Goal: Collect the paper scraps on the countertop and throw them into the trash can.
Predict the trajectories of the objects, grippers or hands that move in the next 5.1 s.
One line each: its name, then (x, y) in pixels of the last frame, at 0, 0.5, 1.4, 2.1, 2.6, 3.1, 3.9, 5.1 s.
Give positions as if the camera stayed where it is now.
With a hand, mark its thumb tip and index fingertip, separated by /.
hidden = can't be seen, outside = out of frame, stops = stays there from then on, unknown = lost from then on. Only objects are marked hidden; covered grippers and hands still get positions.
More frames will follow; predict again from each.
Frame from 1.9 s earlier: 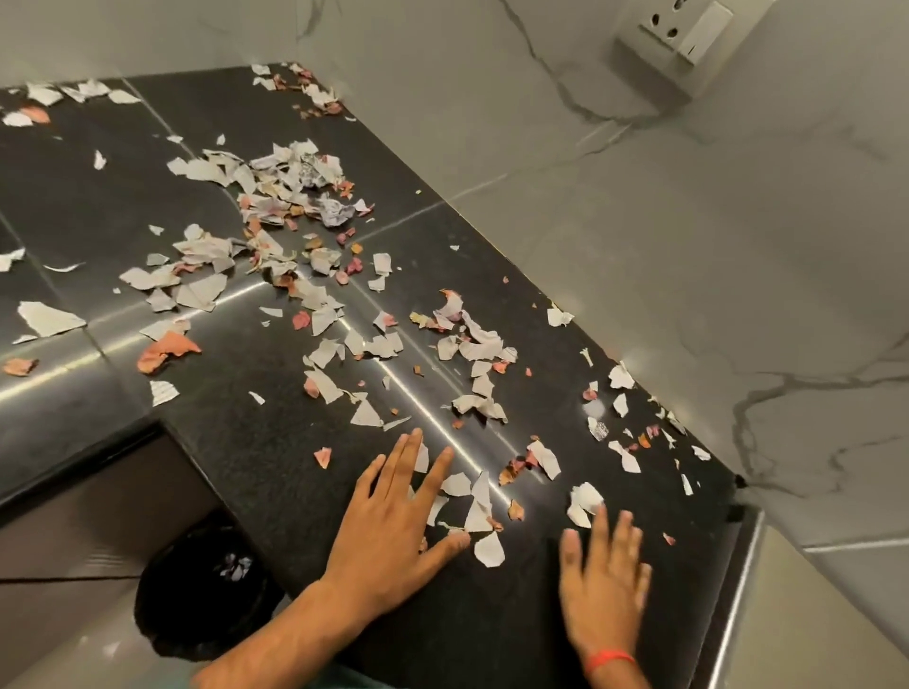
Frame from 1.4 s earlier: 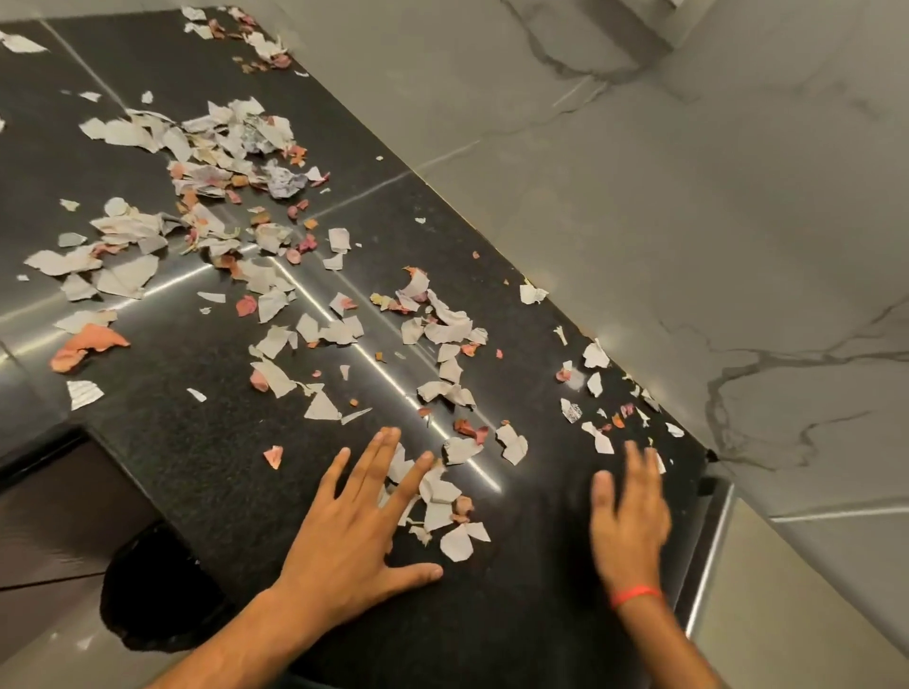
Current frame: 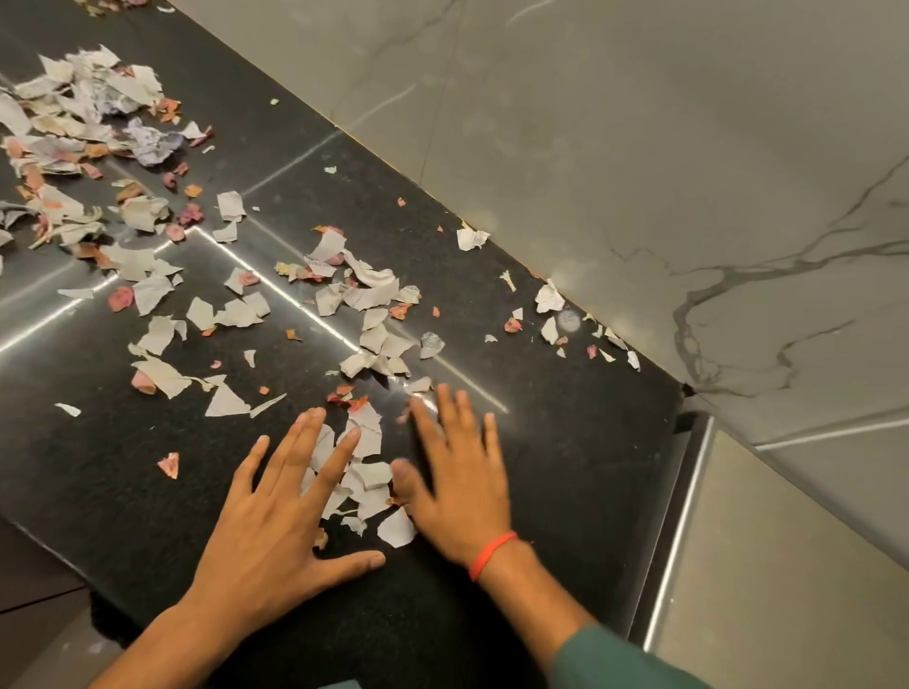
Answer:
bunch of torn paper scraps: (365, 476) (366, 473) (368, 471) (366, 458) (349, 464) (305, 443) (271, 408) (282, 400)
left hand: (385, 560)/(352, 430) (385, 561)/(350, 431) (387, 558)/(351, 439) (383, 552)/(348, 432) (376, 541)/(343, 425) (320, 505)/(296, 420) (216, 399)/(168, 328) (238, 339)/(214, 291)
right hand: (394, 462)/(413, 397) (584, 349)/(605, 340) (445, 347)/(457, 313) (414, 324)/(425, 294) (378, 475)/(413, 388) (306, 497)/(333, 396) (251, 434)/(312, 346) (270, 416)/(317, 347)

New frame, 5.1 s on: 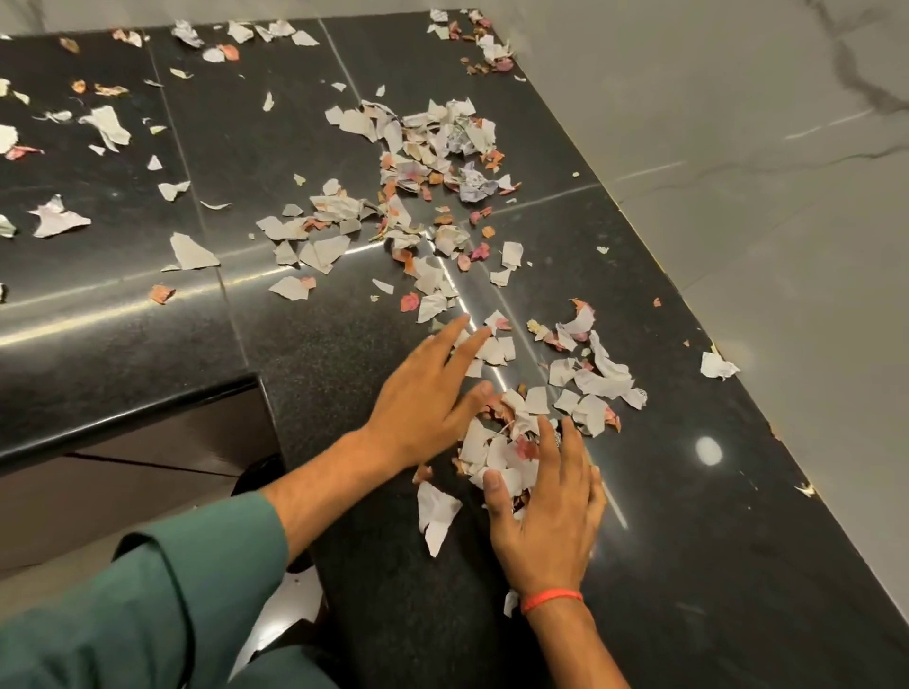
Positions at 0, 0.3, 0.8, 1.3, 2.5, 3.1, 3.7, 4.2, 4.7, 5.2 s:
bunch of torn paper scraps: (500, 452) (513, 472) (500, 472) (502, 479) (490, 446) (492, 440) (482, 457) (482, 453) (500, 441) (493, 435)
bunch of white and pink paper scraps: (592, 364) (592, 364) (592, 364) (592, 364) (592, 364) (592, 364) (592, 364) (617, 409) (589, 414) (577, 400)
left hand: (487, 380)/(483, 328) (503, 457)/(534, 423) (474, 625)/(488, 464) (503, 535)/(505, 432) (480, 484)/(470, 401) (554, 335)/(553, 290) (536, 356)/(550, 338) (616, 433)/(648, 392) (617, 349)/(615, 356) (464, 432)/(464, 387)
right hand: (495, 467)/(546, 416) (502, 466)/(552, 414) (499, 468)/(548, 415) (512, 468)/(557, 419) (474, 453)/(538, 392) (481, 446)/(543, 393) (487, 445)/(547, 392) (483, 446)/(532, 397) (485, 446)/(525, 398) (497, 440)/(528, 398)

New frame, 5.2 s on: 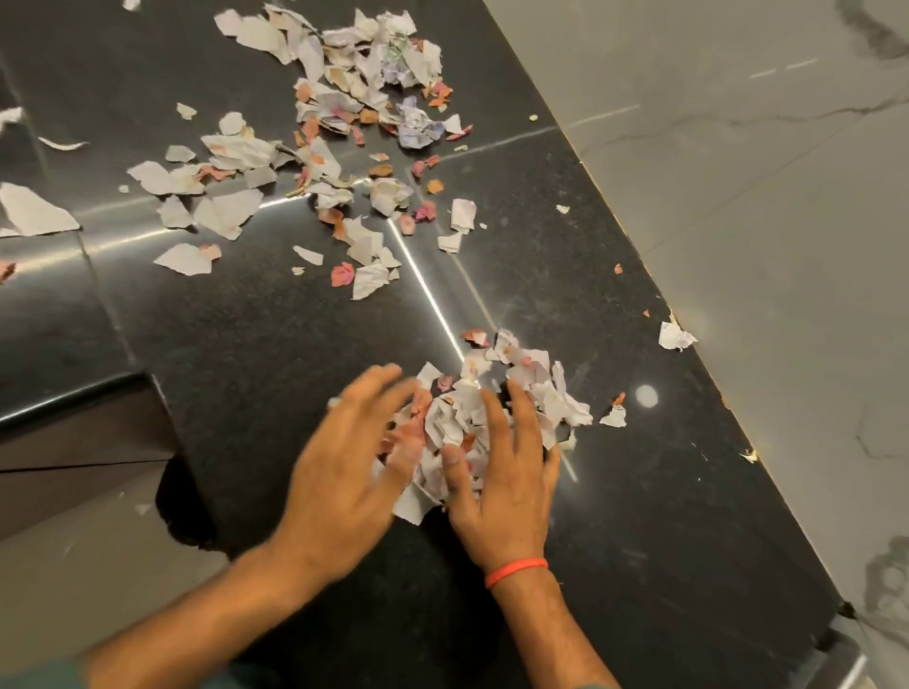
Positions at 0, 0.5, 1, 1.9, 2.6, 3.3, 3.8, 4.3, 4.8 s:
bunch of torn paper scraps: (447, 433) (484, 436) (503, 506) outside (44, 611) (115, 541) (147, 511) (147, 511) hidden
left hand: (413, 435)/(412, 378) (502, 423)/(504, 375) (503, 439)/(531, 420) (315, 586)/(357, 562) (98, 544)/(124, 524) unknown
right hand: (452, 439)/(486, 384) (507, 422)/(517, 388) (527, 457)/(516, 428) (364, 605)/(350, 550) unknown

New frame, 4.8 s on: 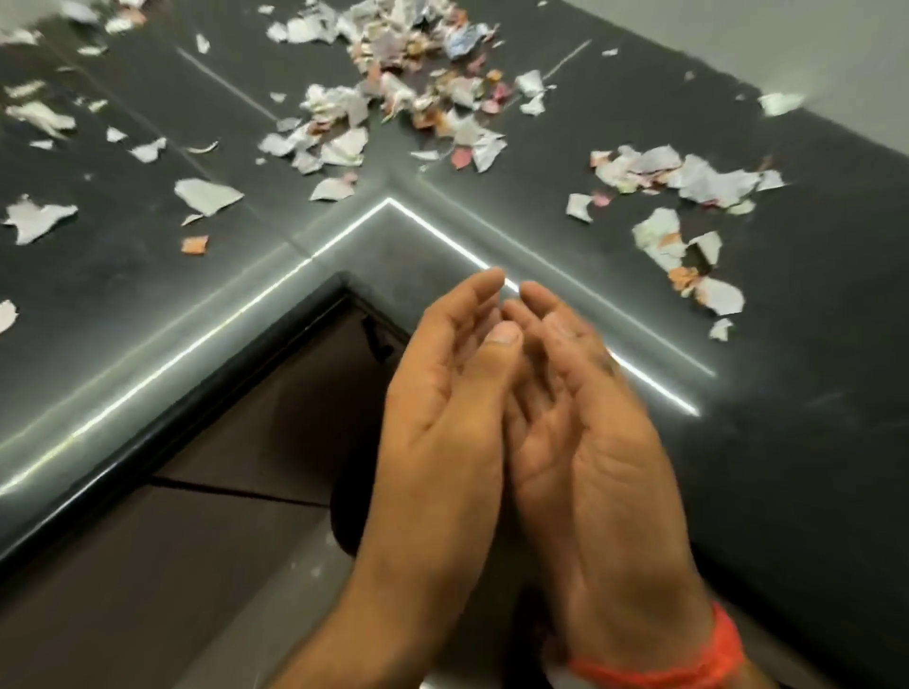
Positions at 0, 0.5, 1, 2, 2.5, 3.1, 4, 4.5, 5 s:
bunch of white and pink paper scraps: (679, 206) (679, 206) (679, 206) (679, 206) (654, 214) (650, 215) (655, 207) (609, 198) (654, 203)
left hand: (524, 334)/(528, 281) (725, 292)/(670, 154) (696, 233)/(617, 145) (668, 231)/(602, 167) (663, 235)/(602, 166) (662, 233)/(599, 165) (652, 216)/(595, 166) (657, 204)/(576, 158) (661, 201)/(599, 144)
right hand: (536, 326)/(518, 285) (858, 301)/outside (849, 153)/(886, 150) (753, 101)/(742, 93) (723, 109)/(697, 103) (666, 119)/(630, 129) (649, 254)/(674, 141) (600, 228)/(561, 137) (663, 156)/(660, 101)

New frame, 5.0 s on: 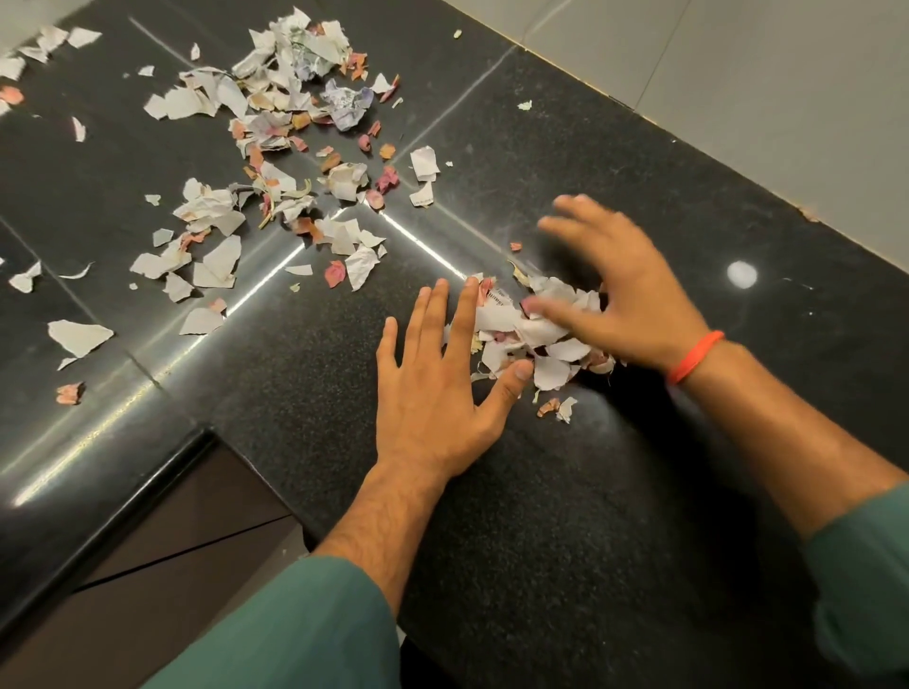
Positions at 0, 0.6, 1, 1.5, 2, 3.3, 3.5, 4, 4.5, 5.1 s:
bunch of white and pink paper scraps: (533, 334) (518, 333) (515, 352) (522, 343) (493, 335) (576, 273) (601, 266) (651, 416) (638, 522) outside
left hand: (519, 358)/(468, 278) (522, 372)/(465, 282) (520, 367)/(465, 283) (508, 357)/(473, 284) (506, 355)/(475, 292) (562, 418)/(507, 287) (562, 412)/(504, 285) (539, 376)/(514, 286) (522, 410)/(494, 313) outside
right hand: (531, 298)/(545, 217) (519, 326)/(519, 255) (479, 300)/(467, 267) (511, 431)/(538, 289) (460, 351)/(480, 267) (550, 267)/(541, 252) (567, 259)/(557, 247) (612, 389)/(603, 369) (594, 492)/(579, 473) outside

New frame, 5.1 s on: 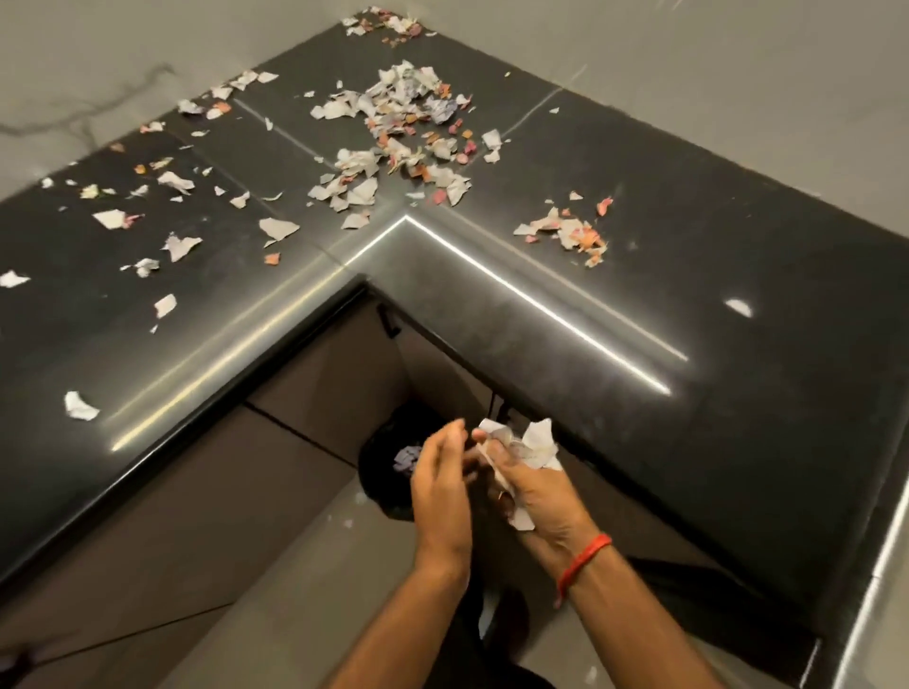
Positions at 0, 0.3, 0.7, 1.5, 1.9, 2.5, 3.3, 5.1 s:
bunch of white and pink paper scraps: (520, 457) (453, 516) (428, 488) (393, 452) (393, 452) hidden hidden hidden
small pink and white paper bits: (568, 232) (568, 232) (568, 232) (568, 232) (568, 232) (568, 232) (600, 221) hidden
left hand: (455, 431)/(470, 421) (404, 489)/(430, 497) (373, 475)/(394, 483) (360, 473)/(382, 480) (378, 475)/(390, 469) (508, 311)/(510, 262) (616, 228)/(598, 166) (346, 203)/(322, 171)
right hand: (484, 444)/(472, 430) (419, 512)/(408, 503) (405, 489)/(405, 479) (426, 438)/(414, 457) (416, 453)/(398, 463) (514, 288)/(520, 262) (659, 173)/(640, 195) unknown

